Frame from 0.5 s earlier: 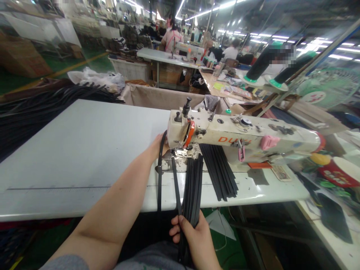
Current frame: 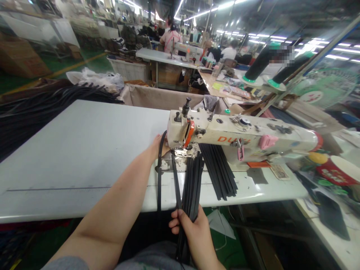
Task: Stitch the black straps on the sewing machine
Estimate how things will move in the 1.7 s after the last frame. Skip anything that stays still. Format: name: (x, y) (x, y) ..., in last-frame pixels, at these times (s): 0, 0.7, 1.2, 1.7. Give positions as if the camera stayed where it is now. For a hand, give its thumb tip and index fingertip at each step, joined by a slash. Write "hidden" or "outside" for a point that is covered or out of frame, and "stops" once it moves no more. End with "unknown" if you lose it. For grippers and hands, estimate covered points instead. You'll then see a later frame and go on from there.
right hand: (176, 203)/(181, 208) (173, 198)/(181, 202) (175, 197)/(181, 201) (180, 210)/(180, 211)

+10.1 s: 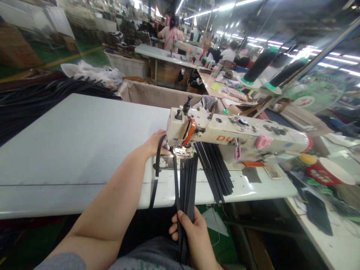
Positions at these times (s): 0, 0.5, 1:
single black strap: (177, 187) (174, 184) (173, 179)
right hand: (178, 206)/(178, 212) (176, 204)/(178, 210) (173, 197)/(178, 203)

